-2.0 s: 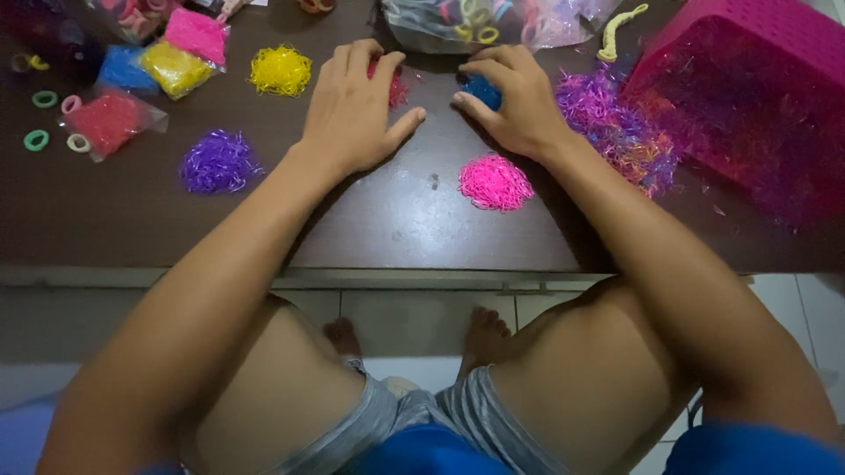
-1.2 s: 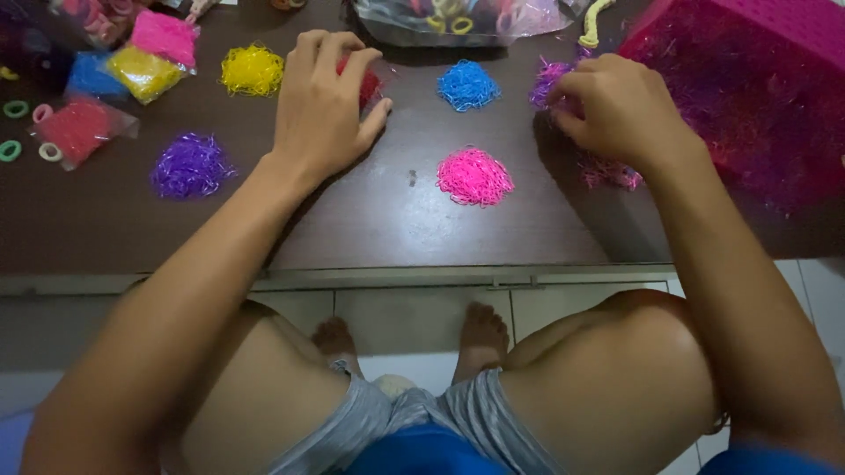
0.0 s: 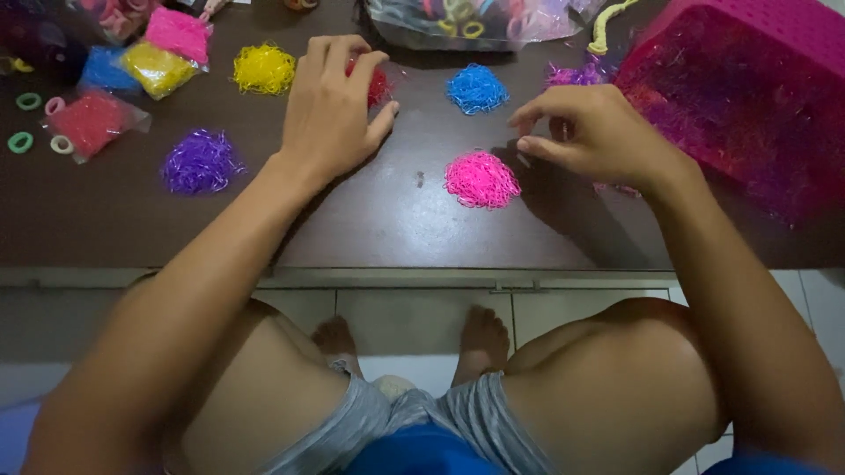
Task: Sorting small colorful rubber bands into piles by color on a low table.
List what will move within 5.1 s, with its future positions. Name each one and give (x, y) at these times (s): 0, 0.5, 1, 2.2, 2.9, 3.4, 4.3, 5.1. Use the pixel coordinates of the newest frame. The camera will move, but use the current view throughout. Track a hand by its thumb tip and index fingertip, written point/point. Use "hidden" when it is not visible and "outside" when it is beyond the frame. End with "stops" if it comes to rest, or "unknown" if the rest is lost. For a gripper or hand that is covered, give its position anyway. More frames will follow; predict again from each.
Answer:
small purple rubber band: hidden hidden hidden (558, 87) (455, 137) (222, 116) hidden hidden
left hand: (391, 100)/(379, 53) (391, 106)/(391, 66) (394, 106)/(389, 63) (391, 103)/(384, 59) (448, 146)/(449, 135) (195, 128)/(203, 111) (183, 129)/(167, 111) (230, 131)/(230, 120)
right hand: (527, 148)/(517, 124) (434, 206)/(426, 161) (544, 103)/(540, 89) (568, 92)/(562, 87) (466, 145)/(464, 141) (501, 130)/(497, 118) (549, 110)/(544, 101) (597, 124)/(592, 113)

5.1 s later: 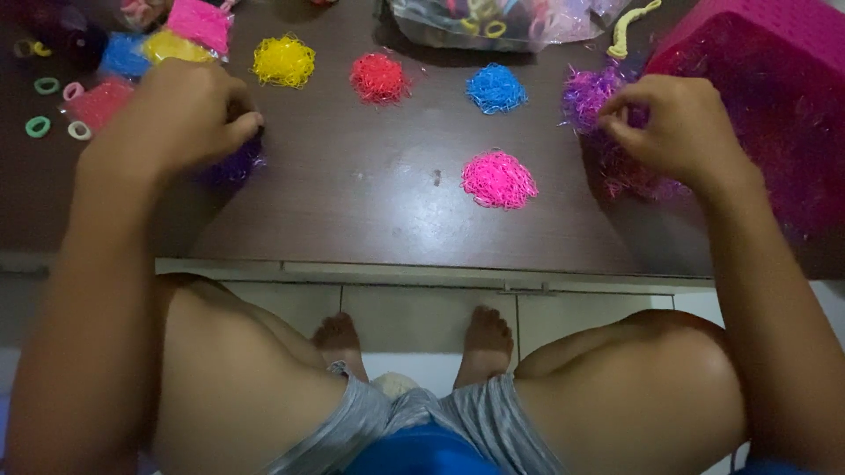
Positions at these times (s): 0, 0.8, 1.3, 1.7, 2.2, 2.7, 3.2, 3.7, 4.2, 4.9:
small yellow rubber band: hidden hidden (592, 109) (502, 130) (474, 154) (257, 23) hidden hidden hidden hidden
left hand: (243, 119)/(244, 108) (288, 103)/(288, 75) (310, 109)/(312, 82) (453, 161)/(451, 127) (464, 159)/(462, 154) (244, 27)/(237, 17) (256, 37)/(252, 30) (277, 36)/(273, 35) (364, 110)/(357, 104) (349, 104)/(347, 97)
right hand: (614, 125)/(610, 114) (600, 137)/(598, 124) (609, 115)/(605, 103) (513, 134)/(512, 126) (494, 155)/(483, 141) (512, 153)/(505, 125) (510, 154)/(507, 131) (619, 87)/(614, 62) (585, 131)/(586, 118) (637, 100)/(646, 91)

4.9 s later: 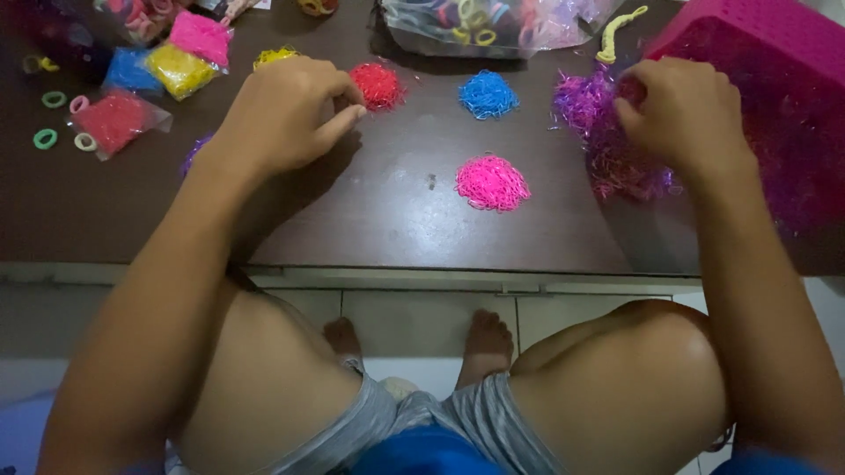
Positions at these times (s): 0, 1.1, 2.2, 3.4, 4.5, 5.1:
small red rubber band: hidden hidden hidden hidden (575, 110) (492, 140)
left hand: (351, 111)/(348, 105) (352, 112)/(346, 103) (318, 118)/(318, 103) (314, 122)/(316, 108) (328, 126)/(327, 113) (466, 164)/(463, 146)
right hand: (630, 105)/(639, 95) (643, 106)/(643, 88) (644, 164)/(653, 134) (635, 117)/(614, 110) (584, 117)/(584, 110) (510, 146)/(497, 136)

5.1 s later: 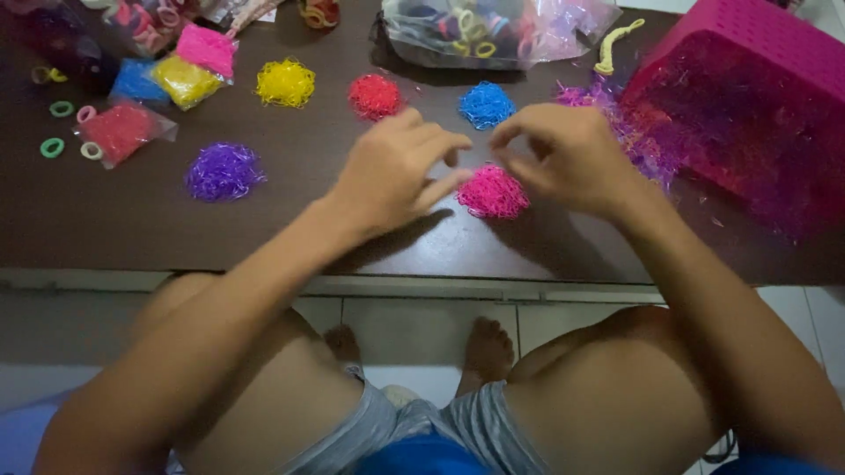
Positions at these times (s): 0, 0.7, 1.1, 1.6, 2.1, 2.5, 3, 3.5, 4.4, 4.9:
small red rubber band: (491, 146) (423, 113) (370, 76) hidden hidden hidden hidden hidden hidden hidden
left hand: (465, 170)/(463, 152) (414, 117)/(415, 107) (363, 78)/(361, 74) (438, 127)/(429, 72) (427, 105)/(402, 51) (418, 107)/(381, 29) (418, 116)/(393, 37) (419, 118)/(403, 75) (418, 117)/(399, 69) (418, 117)/(399, 69)
right hand: (509, 153)/(497, 142) (513, 152)/(507, 142) (522, 155)/(518, 143) (523, 158)/(518, 148) (523, 161)/(517, 152) (524, 162)/(515, 149) (525, 164)/(518, 151) (584, 103)/(574, 96) (588, 144)/(587, 135) (601, 164)/(596, 147)

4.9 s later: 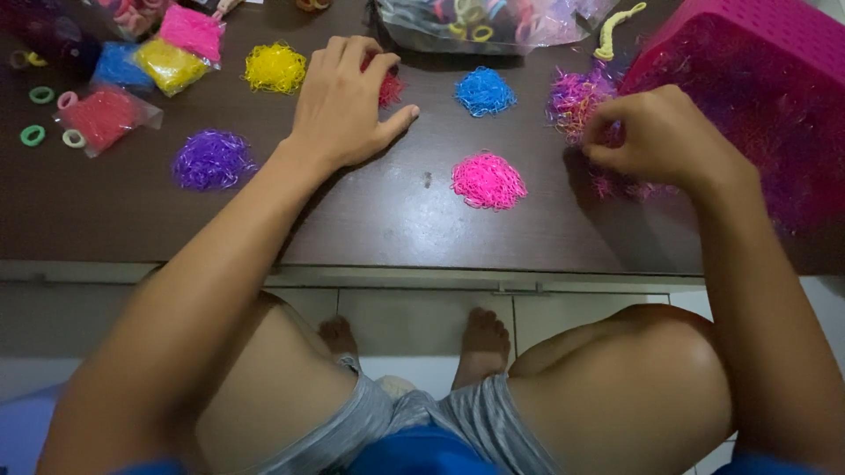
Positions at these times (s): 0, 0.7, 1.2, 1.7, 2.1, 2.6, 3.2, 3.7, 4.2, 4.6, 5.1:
right hand: (599, 156)/(595, 138) (592, 159)/(572, 134) (583, 153)/(572, 136) (582, 151)/(577, 134) (574, 163)/(565, 145) (527, 96)/(536, 91) (549, 95)/(540, 83) (562, 123)/(555, 117) (620, 108)/(605, 97) (590, 144)/(578, 130) (583, 143)/(579, 132)

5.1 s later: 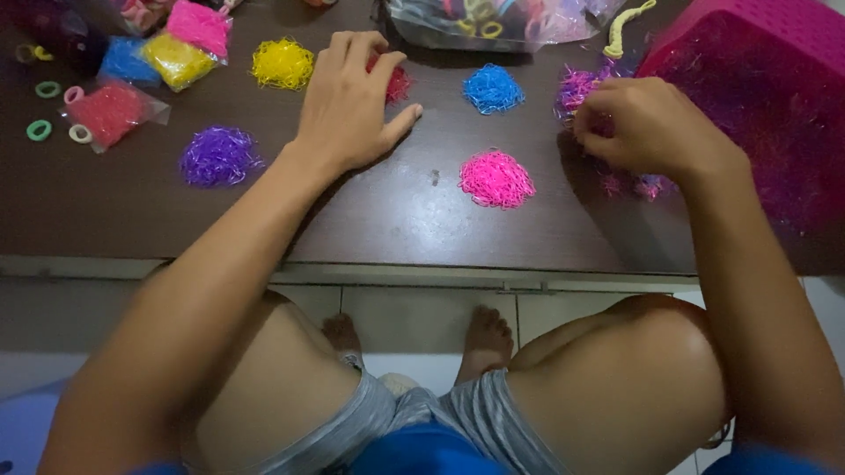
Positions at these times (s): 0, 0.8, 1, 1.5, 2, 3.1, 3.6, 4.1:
small pink rubber band: hidden hidden hidden (554, 130) (555, 129) (534, 143) hidden hidden
left hand: (417, 103)/(399, 52) (415, 103)/(397, 51) (416, 104)/(399, 54) (417, 106)/(399, 55) (416, 104)/(399, 53) (412, 105)/(394, 54) (425, 110)/(428, 73) (502, 237)/(507, 161)
right hand: (592, 140)/(588, 129) (586, 130)/(571, 122) (578, 135)/(565, 122) (576, 139)/(565, 120) (573, 132)/(575, 120) (547, 147)/(533, 133) (589, 133)/(573, 122) (562, 128)/(570, 119)

